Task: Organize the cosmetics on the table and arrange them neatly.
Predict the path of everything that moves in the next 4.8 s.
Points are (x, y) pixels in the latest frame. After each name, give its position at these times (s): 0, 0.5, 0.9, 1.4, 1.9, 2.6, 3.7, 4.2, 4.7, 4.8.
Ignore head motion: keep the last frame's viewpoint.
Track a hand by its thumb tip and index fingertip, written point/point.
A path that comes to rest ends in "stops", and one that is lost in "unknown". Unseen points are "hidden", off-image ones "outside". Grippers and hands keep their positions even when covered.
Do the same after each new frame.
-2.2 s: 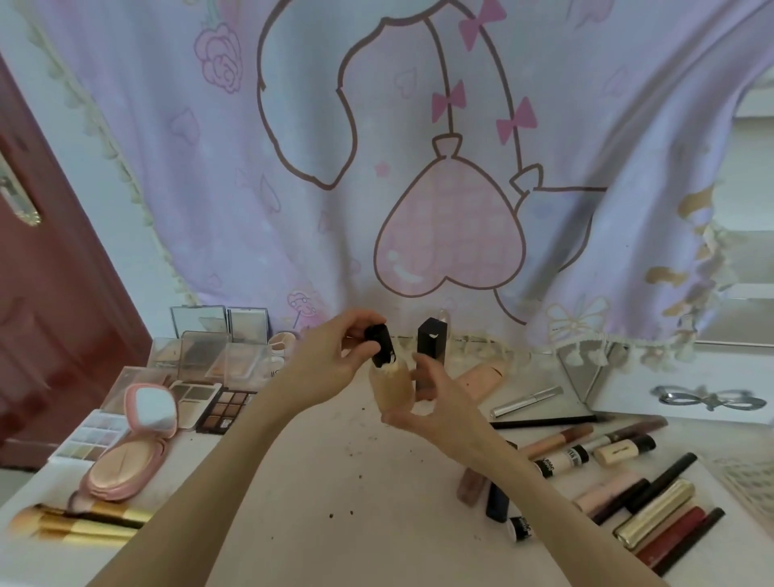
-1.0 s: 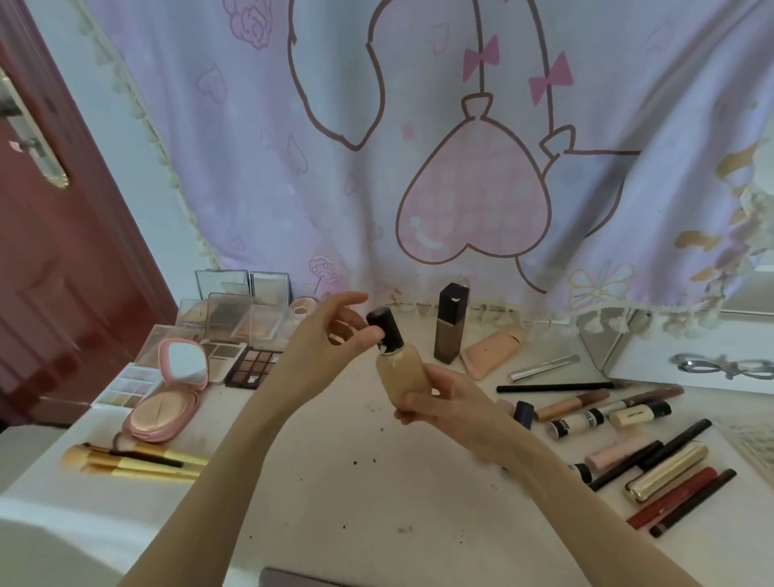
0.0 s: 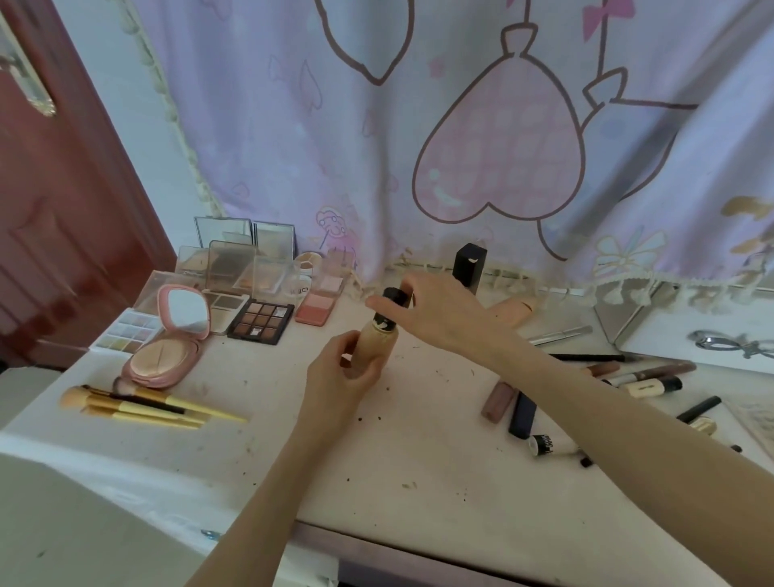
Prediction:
beige foundation bottle: (374, 346) (377, 349) (381, 353) stops
black cap with applicator wand: (391, 307) (413, 316) (419, 323) (420, 324) (429, 325) (451, 316) (458, 306) (464, 307) (454, 304) (461, 300)
left hand: (377, 356)/(364, 332) (382, 364)/(370, 334) (386, 369)/(379, 343) (385, 370)/(379, 344) stops
right hand: (366, 293)/(408, 305) (389, 302)/(411, 312) (395, 313)/(418, 321) (410, 327)/(412, 318) (418, 324)/(420, 319) (434, 305)/(438, 317) (440, 294)/(447, 309) (451, 294)/(456, 309) (433, 292)/(448, 307) (442, 289)/(450, 305)

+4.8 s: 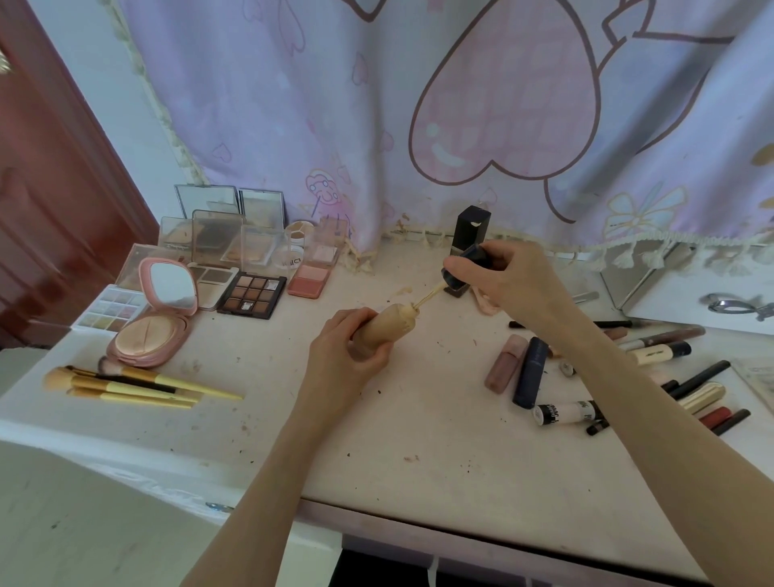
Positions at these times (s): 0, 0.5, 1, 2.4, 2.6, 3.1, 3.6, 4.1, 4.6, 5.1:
beige foundation bottle: (385, 327) (385, 327) (385, 327) (382, 327) (378, 324) (360, 311) (362, 237) (371, 222) stops
black cap with applicator wand: (464, 266) (459, 275) (469, 267) (486, 280) (495, 281) (434, 299) (404, 265) (404, 247) stops
left hand: (386, 345)/(381, 321) (385, 345)/(382, 320) (385, 346)/(383, 321) (384, 344)/(377, 316) (382, 337)/(371, 312) (369, 327)/(359, 309) (376, 258)/(367, 254) (382, 242)/(371, 233) stops
right hand: (444, 255)/(453, 272) (439, 264)/(451, 282) (451, 255)/(460, 272) (471, 264)/(474, 283) (482, 269)/(476, 280) (433, 297)/(424, 290) (402, 268)/(405, 255) (403, 255)/(408, 247) (401, 252)/(403, 241) (400, 252)/(400, 240)

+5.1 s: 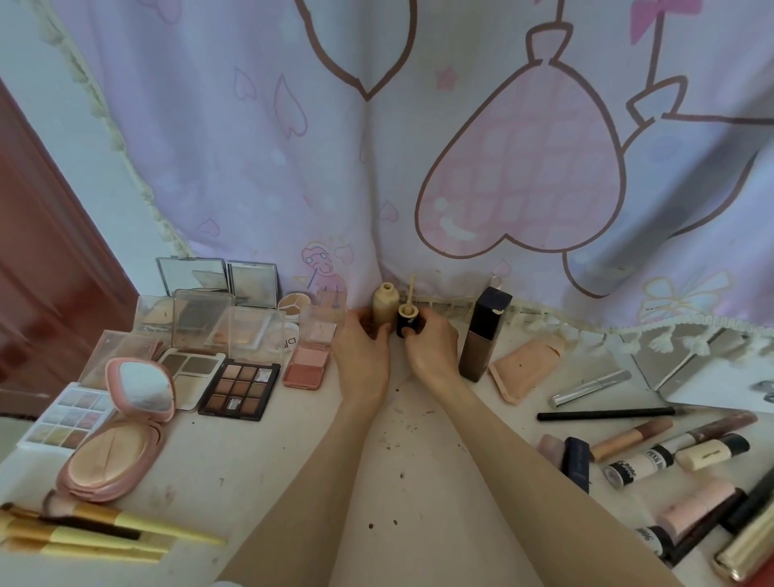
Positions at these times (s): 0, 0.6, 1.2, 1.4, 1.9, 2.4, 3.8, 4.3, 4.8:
brown square pump bottle: (475, 357) (475, 357) (475, 357) (475, 357) (475, 357) (475, 357) (477, 384) (489, 447) (516, 447)
black square cap: (489, 312) (489, 312) (489, 312) (489, 312) (489, 312) (489, 312) (454, 314) (474, 366) (494, 367)
left hand: (386, 323)/(374, 312) (396, 322)/(385, 308) (398, 319)/(386, 314) (398, 317)/(386, 311) (389, 332)/(379, 322) (375, 372)/(372, 345) (399, 348)/(399, 321) (473, 366)/(484, 349) (493, 366)/(503, 349)
right hand: (407, 327)/(405, 312) (413, 327)/(413, 314) (418, 328)/(419, 313) (418, 330)/(416, 313) (407, 332)/(406, 318) (429, 357)/(428, 345) (457, 368)/(457, 351) (462, 385)/(457, 392) (487, 380)/(482, 392)

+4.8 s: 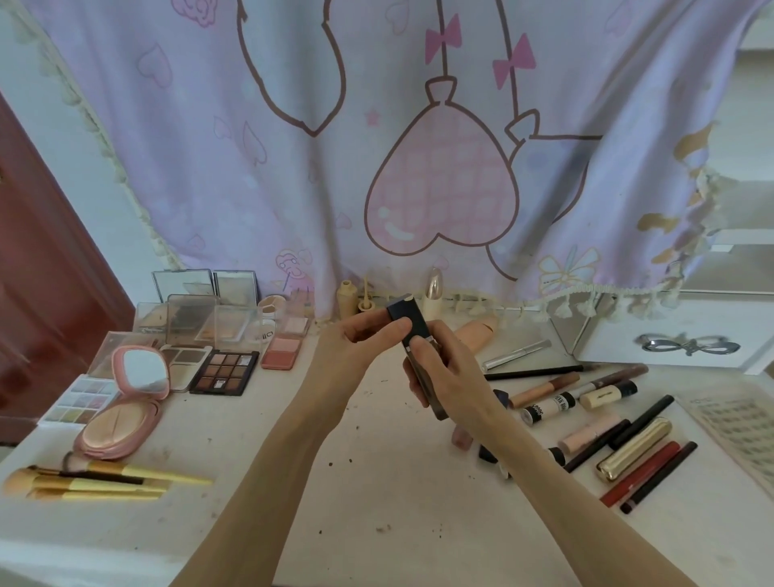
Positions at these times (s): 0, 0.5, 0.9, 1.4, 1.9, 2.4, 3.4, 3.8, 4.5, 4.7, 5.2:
brown square pump bottle: (429, 381) (432, 369) (437, 332) (405, 316) (399, 312) (394, 308) stops
black square cap: (408, 321) (406, 306) (368, 305) (370, 320) (366, 322) (361, 325) (408, 325) (409, 326) (414, 326) (417, 323) (408, 313)
left hand: (405, 319)/(414, 308) (411, 304)/(414, 304) (371, 300)/(369, 292) (373, 319)/(374, 306) (367, 319)/(357, 304) (362, 326)/(357, 306) (355, 334)/(369, 310) (329, 363)/(344, 340) (329, 360)/(343, 342) (332, 358)/(344, 332) (338, 354)/(346, 328)
right hand: (408, 335)/(402, 342) (403, 327)/(405, 342) (418, 317)/(420, 314) (397, 311)/(400, 289) (394, 311)/(403, 276) (390, 309)/(398, 280) (414, 335)/(409, 312) (418, 334)/(416, 315) (415, 329)/(423, 309) (421, 325)/(426, 315) (418, 316)/(419, 319)

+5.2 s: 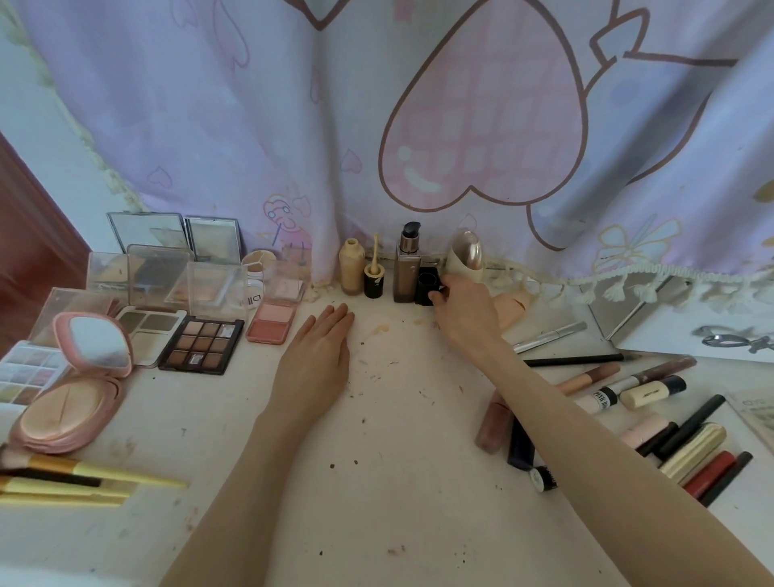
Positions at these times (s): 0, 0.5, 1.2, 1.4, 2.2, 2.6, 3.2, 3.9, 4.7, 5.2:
white oval bottle: (461, 269) (462, 277) (503, 279) (514, 325) (563, 445) (602, 436) (618, 438) (625, 437) (584, 384) (512, 272)
shiny rounded cap: (468, 248) (470, 249) (520, 228) (486, 284) (558, 425) (582, 422) (585, 433) (598, 416) (548, 358) (487, 295)
left hand: (339, 329)/(349, 297) (342, 329)/(349, 300) (335, 324)/(347, 299) (396, 300)/(408, 276) (492, 305)/(464, 367) (532, 393)/(537, 346) (513, 397)/(550, 369) (505, 401)/(549, 335) (494, 351)/(504, 323) (468, 295)/(459, 275)
right hand: (435, 287)/(435, 289) (462, 274)/(484, 272) (484, 268)/(488, 260) (481, 310)/(469, 303) (494, 423)/(489, 410) (534, 382)/(511, 393) (554, 376)/(521, 391) (562, 384)/(526, 392) (540, 348)/(509, 368) (486, 276)/(497, 261)

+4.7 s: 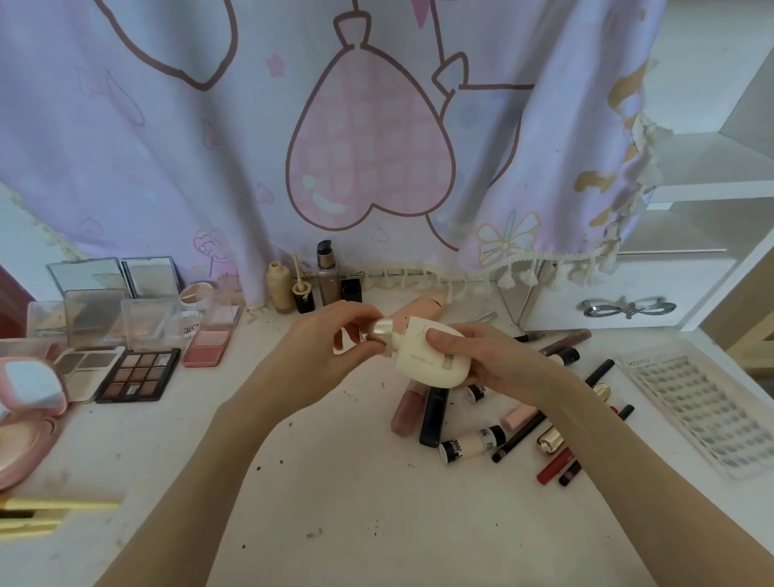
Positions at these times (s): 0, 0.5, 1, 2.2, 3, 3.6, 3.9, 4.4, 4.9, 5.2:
white oval bottle: (432, 353) (404, 274) (415, 280) (409, 277) stops
shiny rounded cap: (377, 332) (366, 296) (371, 307) (390, 290) (388, 290) (386, 293) (383, 294) stops
left hand: (383, 341)/(390, 316) (373, 297)/(367, 282) (383, 304)/(371, 291) (391, 301)/(382, 292) (393, 292)/(377, 295) (396, 296)/(378, 286) (389, 298)/(385, 302) (396, 304)/(399, 297) (404, 329)/(396, 304) (407, 317)/(398, 288)
right hand: (418, 332)/(411, 357) (394, 280)/(407, 265) (406, 280)/(420, 271) (405, 283)/(409, 278) (403, 286)/(405, 280) (413, 282)/(409, 279) (413, 283)/(411, 283) (407, 283)/(410, 277) (424, 325)/(433, 316) (432, 323)/(428, 303)

